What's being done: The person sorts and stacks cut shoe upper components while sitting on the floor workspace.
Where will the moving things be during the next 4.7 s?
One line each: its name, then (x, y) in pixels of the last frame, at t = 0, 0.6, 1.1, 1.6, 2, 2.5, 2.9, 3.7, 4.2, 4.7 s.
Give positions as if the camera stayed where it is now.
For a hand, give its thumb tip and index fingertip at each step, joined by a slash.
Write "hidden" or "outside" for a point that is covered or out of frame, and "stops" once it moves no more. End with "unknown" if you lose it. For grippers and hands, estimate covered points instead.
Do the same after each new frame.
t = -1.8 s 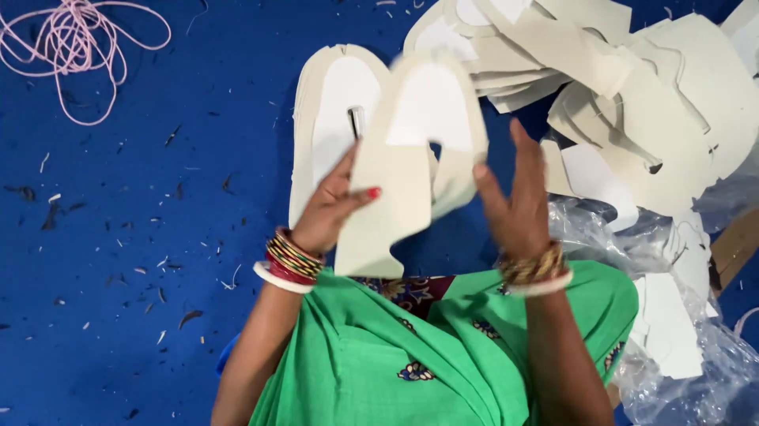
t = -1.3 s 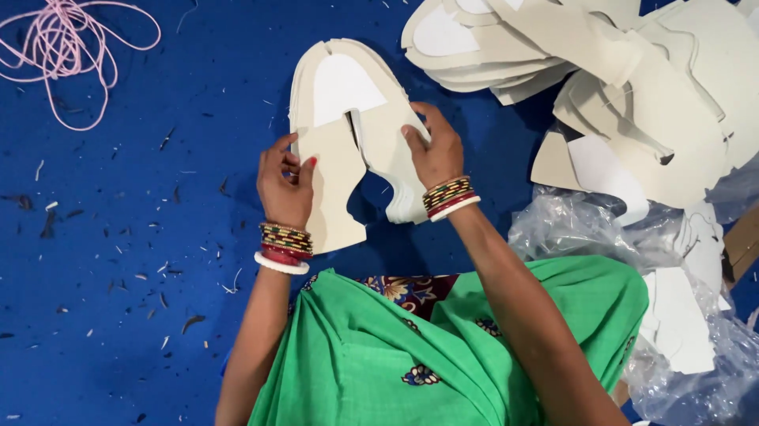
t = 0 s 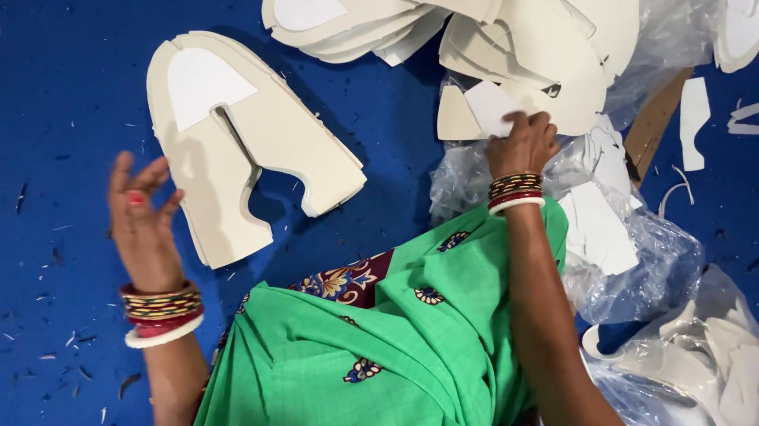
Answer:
white curved lining piece: hidden hidden hidden (357, 149) (270, 222) (230, 234) (155, 232) (192, 205) stops
bunch of white curved lining pieces: (409, 41) (409, 41) (412, 25) (345, 137) (233, 237) (344, 207) (364, 218) stops
left hand: (129, 196)/(122, 159) (169, 217)/(159, 187) (167, 227)/(158, 198) (312, 255)/(322, 223) (285, 256)/(297, 243) (206, 248)/(219, 233) (166, 252)/(136, 216) (179, 208)/(142, 170) (186, 208)/(146, 170) (188, 206)/(149, 170)
right hand: (496, 143)/(504, 122) (409, 47)/(422, 39) (432, 13)/(445, 15) (411, 163)/(420, 137) (294, 273)/(317, 199) (379, 194)/(374, 175) (413, 185)/(472, 151) (222, 160)/(203, 116) (221, 161)/(199, 117) (238, 167)/(201, 119)

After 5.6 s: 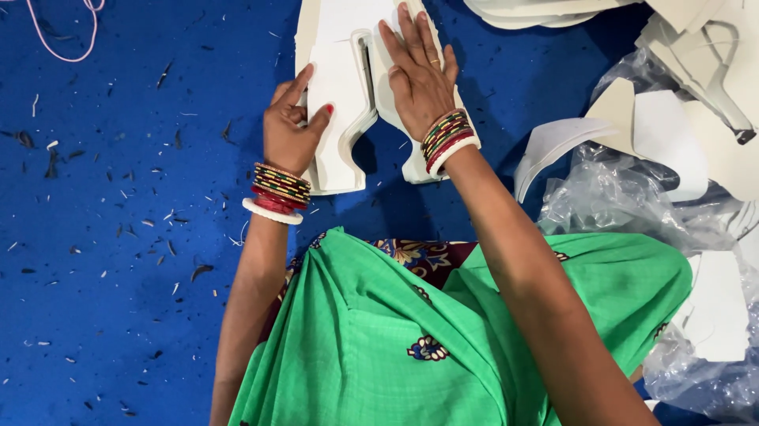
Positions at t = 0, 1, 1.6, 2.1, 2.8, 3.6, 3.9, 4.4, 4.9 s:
left hand: (330, 113)/(313, 65) (344, 132)/(315, 79) (336, 160)/(323, 136) (326, 170)/(323, 168) (320, 177)/(317, 171) (306, 149)/(238, 106) (349, 145)/(324, 90) (308, 97)/(329, 62) (210, 167)/(230, 146)
right hand: (397, 71)/(383, 26) (357, 84)/(350, 31) (355, 81)/(349, 31) unknown

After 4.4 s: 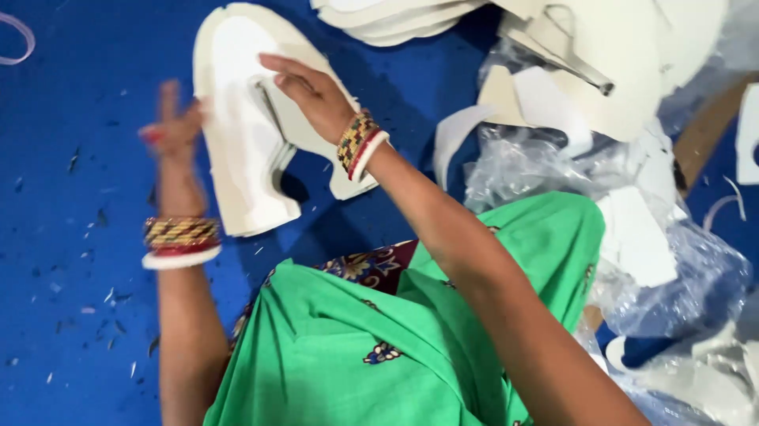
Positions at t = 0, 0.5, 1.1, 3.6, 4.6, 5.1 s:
translucent plastic bag of white pieces: (700, 379) (700, 379) (700, 379) (715, 263) outside outside
left hand: (166, 141)/(181, 100) (95, 245)/(115, 217) (78, 252)/(118, 230) (153, 255)/(137, 240) (490, 222)/(504, 139) (462, 221)/(464, 219)
right hand: (275, 96)/(256, 89) (560, 179)/(592, 144) (579, 183)/(648, 144) (515, 271)/(511, 250) (605, 204)/(601, 192) (471, 221)/(485, 184)

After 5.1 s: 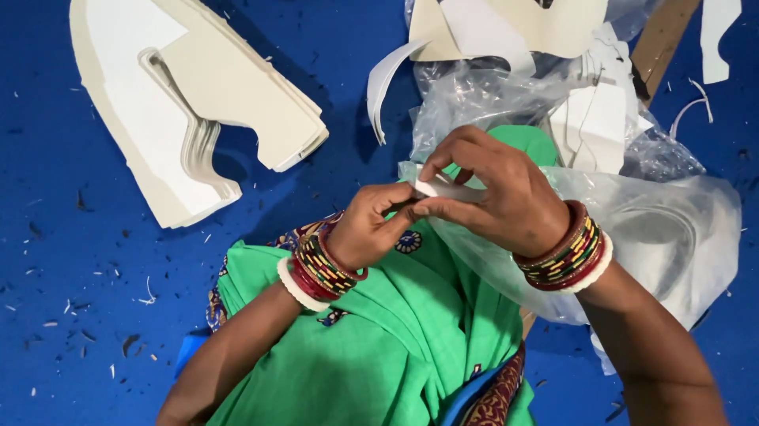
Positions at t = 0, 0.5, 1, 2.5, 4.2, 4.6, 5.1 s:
translucent plastic bag of white pieces: (623, 243) (613, 237) (595, 240) (564, 213) hidden hidden hidden
white curved lining piece: hidden hidden hidden (622, 8) (114, 210) (64, 228) (41, 235)
left hand: (423, 210)/(426, 208) (423, 208)/(433, 198) (427, 198)/(443, 188) (458, 298)/(468, 291) (91, 202)/(98, 149) (46, 209)/(53, 158) (26, 221)/(32, 170)
right hand: (421, 214)/(434, 174) (436, 190)/(426, 178) (483, 114)/(477, 117) outside (444, 236)/(427, 222) (209, 266)/(189, 258) (193, 262)/(175, 259)

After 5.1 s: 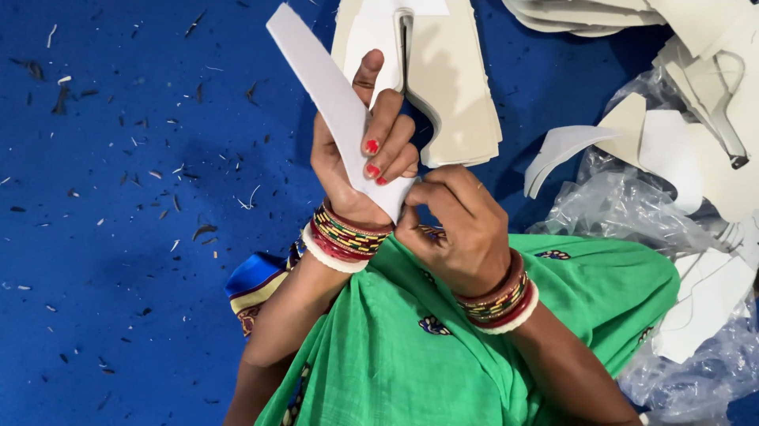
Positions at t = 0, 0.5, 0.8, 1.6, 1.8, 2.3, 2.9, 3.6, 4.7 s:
white curved lining piece: (338, 112) (279, 106) (318, 80) (447, 138) (507, 110) (406, 110) (405, 108) (407, 102) (409, 94)
left hand: (332, 95)/(378, 65) (259, 97)/(293, 59) (309, 94)/(292, 57) (440, 174)/(434, 131) (407, 146)/(407, 96) (336, 75)/(364, 38) (341, 77)/(371, 37) (361, 70)/(378, 42) (384, 89)/(384, 38)
right hand: (411, 206)/(418, 196) (486, 191)/(493, 192) (466, 213)/(481, 208) (478, 155)/(484, 144) (517, 126)/(523, 116) (430, 112)/(431, 98) (427, 109)/(430, 95) (427, 104)/(433, 92) (422, 101)/(435, 82)

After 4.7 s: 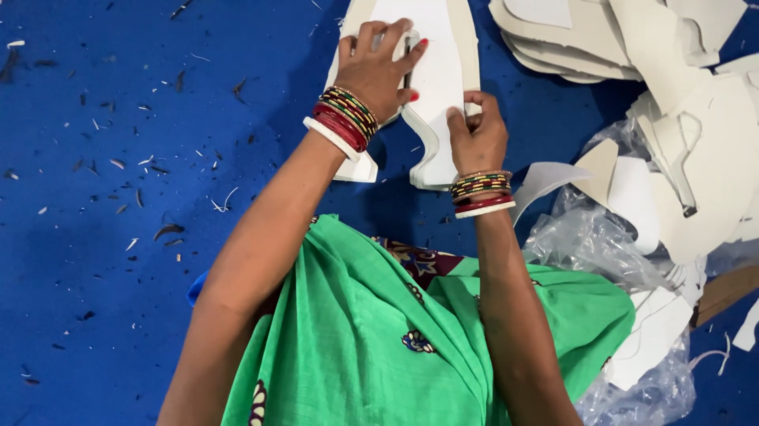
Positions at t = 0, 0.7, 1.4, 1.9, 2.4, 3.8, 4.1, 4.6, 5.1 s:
bunch of white curved lining pieces: (543, 180) (543, 180) (543, 180) (543, 180) (543, 180) (543, 180) (543, 180) (565, 178) (565, 167)
cream shoe upper with white toe patch: (629, 35) (629, 35) (629, 35) (629, 35) (678, 70) (458, 71) (467, 63) (472, 68) (472, 68)
left hand: (414, 95)/(424, 45) (414, 100)/(420, 43) (422, 106)/(433, 49) (427, 87)/(443, 62) (365, 81)/(385, 79) (423, 70)/(395, 5) (441, 121)/(435, 2) (431, 114)/(402, 18) (422, 101)/(404, 23)
right hand: (450, 113)/(466, 97) (448, 170)/(446, 156) (450, 129)/(487, 96) (443, 112)/(483, 61) (670, 143)/(699, 112) (512, 99)/(546, 68) (478, 107)/(553, 59) (601, 196)/(608, 188) (677, 286)/(698, 291)

